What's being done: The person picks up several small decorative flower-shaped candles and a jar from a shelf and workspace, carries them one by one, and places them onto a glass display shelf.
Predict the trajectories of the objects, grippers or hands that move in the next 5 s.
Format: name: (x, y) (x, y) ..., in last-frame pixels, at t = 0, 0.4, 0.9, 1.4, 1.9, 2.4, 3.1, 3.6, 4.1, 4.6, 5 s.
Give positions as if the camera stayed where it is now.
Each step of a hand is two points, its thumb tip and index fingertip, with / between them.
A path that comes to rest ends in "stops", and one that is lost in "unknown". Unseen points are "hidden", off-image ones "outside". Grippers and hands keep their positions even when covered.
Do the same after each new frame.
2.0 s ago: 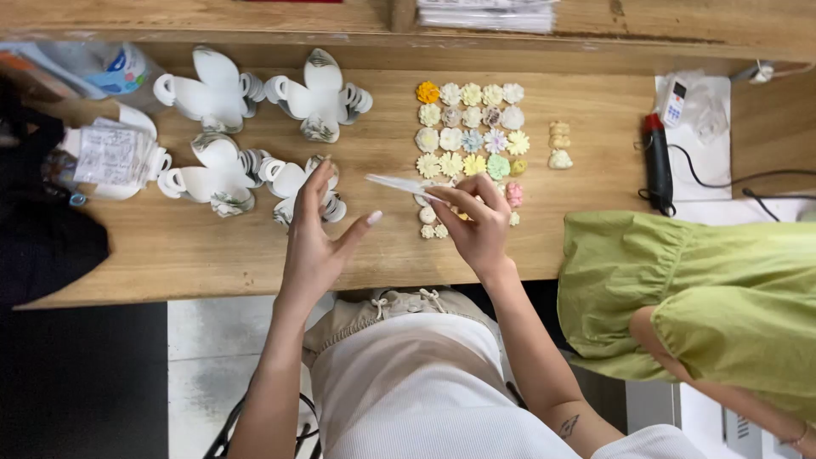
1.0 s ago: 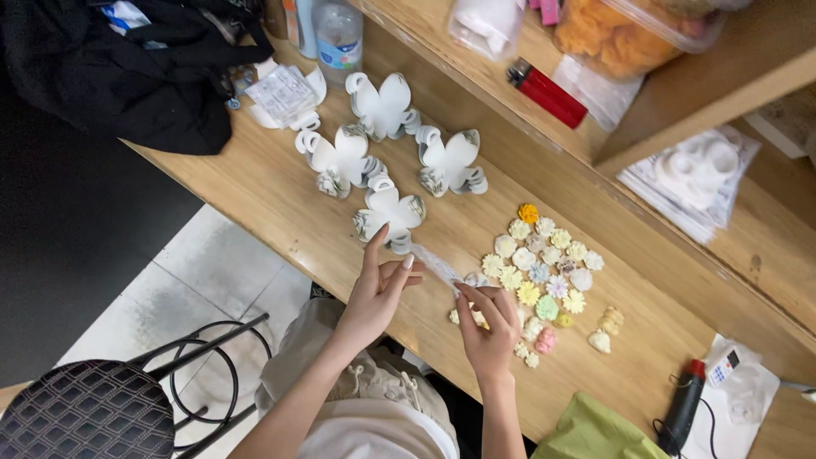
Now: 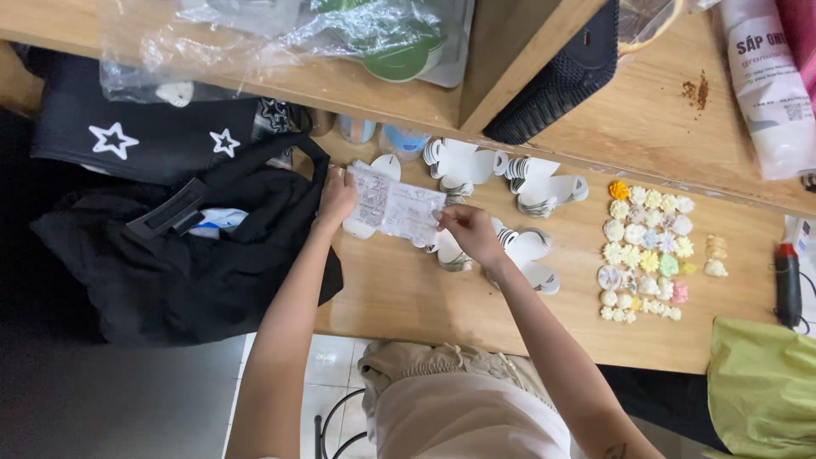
small clear packet with printed paper: (411, 212) (380, 197) (386, 193) (383, 196) (379, 195) (383, 194) (386, 193) (382, 189) (386, 194) (390, 196) (377, 184)
left hand: (349, 168)/(334, 162) (357, 161)/(354, 164) (388, 226)/(372, 153) (371, 234)/(383, 162) (369, 231)/(374, 164) (371, 223)/(371, 164) (378, 222)/(372, 161) (376, 222)/(370, 157) (368, 214)/(383, 165) (380, 224)/(383, 171) (464, 227)/(462, 197)
right hand: (439, 216)/(436, 220) (400, 198)/(399, 204) (398, 202)/(415, 189) (421, 209)/(424, 179) (415, 210)/(427, 184) (428, 185)/(434, 182) (422, 187)/(432, 181) (418, 186)/(431, 182) (422, 187)/(433, 190) (412, 204)/(418, 187) (469, 223)/(476, 205)

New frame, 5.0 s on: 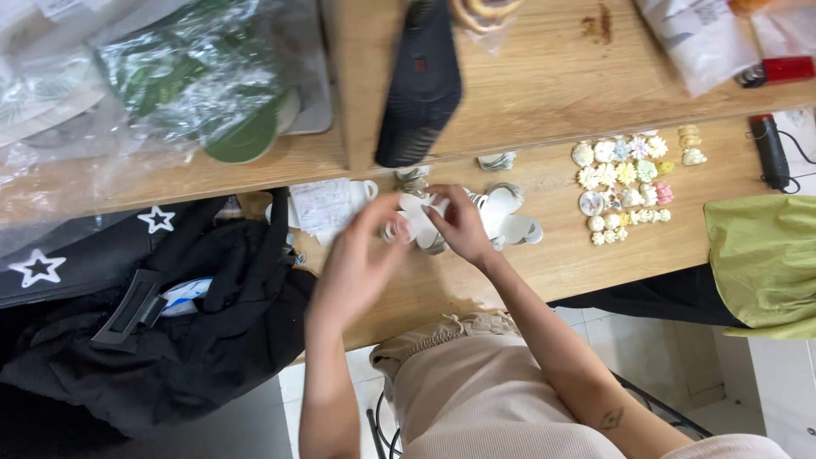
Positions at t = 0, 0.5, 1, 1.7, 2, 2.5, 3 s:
black quilted chair with backrest: hidden hidden hidden outside outside outside (505, 458)
left hand: (409, 237)/(399, 202) (810, 423)/(770, 334) (680, 268)/(675, 238) outside outside outside (628, 417)/(650, 385)
right hand: (427, 212)/(428, 191) (543, 241)/(551, 227) (656, 297)/(666, 289) outside outside outside outside

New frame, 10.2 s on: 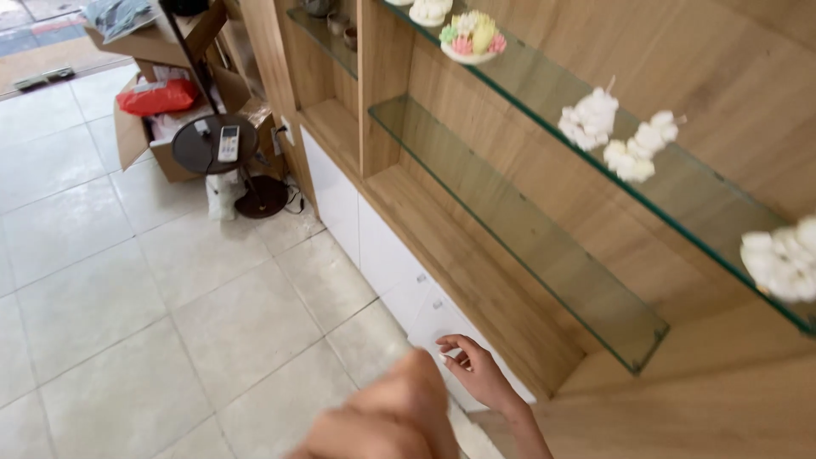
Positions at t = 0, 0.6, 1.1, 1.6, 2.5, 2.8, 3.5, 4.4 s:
orange and green succulent flower candle: hidden hidden hidden outside outside outside outside (361, 165)
left hand: (406, 391)/(362, 436) outside/(336, 30) outside outside outside outside outside (373, 114)/(404, 129)
right hand: (445, 359)/(439, 344) (400, 181)/(402, 174) (345, 3)/outside outside outside outside outside (336, 158)/(356, 128)

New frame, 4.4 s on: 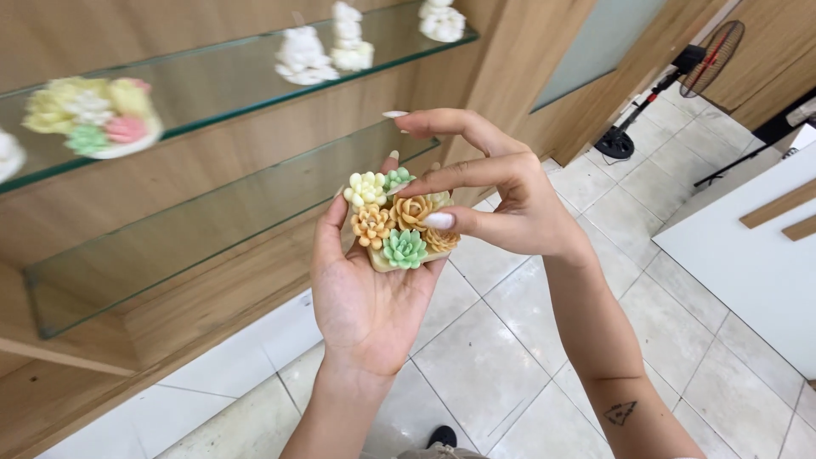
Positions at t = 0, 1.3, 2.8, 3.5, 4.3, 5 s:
orange and green succulent flower candle: (400, 222) (694, 169) (775, 57) outside outside outside
left hand: (344, 199)/(395, 162) (682, 148)/(712, 155) (769, 53)/(787, 60) (806, 50)/outside outside outside
right hand: (432, 225)/(411, 196) (696, 179)/(734, 137) (777, 48)/(813, 35) outside outside outside

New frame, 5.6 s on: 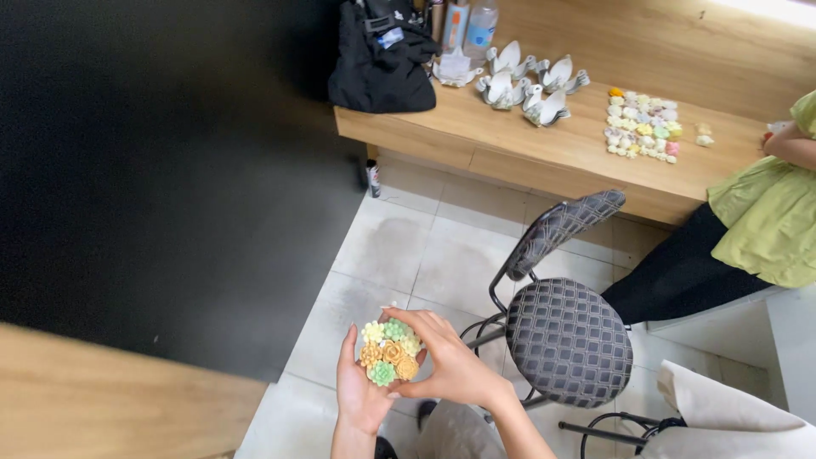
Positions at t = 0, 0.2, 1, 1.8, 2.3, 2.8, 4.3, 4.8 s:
orange and green succulent flower candle: (389, 352) (385, 297) (462, 149) (513, 52) (552, 49) outside outside outside
left hand: (352, 327)/(394, 314) (355, 278)/(395, 275) (451, 144)/(479, 154) (505, 35)/(530, 44) (533, 27)/(552, 31) outside outside outside
right hand: (397, 393)/(385, 311) (389, 325)/(382, 256) (455, 151)/(476, 114) (506, 65)/(540, 30) (579, 31)/(570, 35) outside outside outside

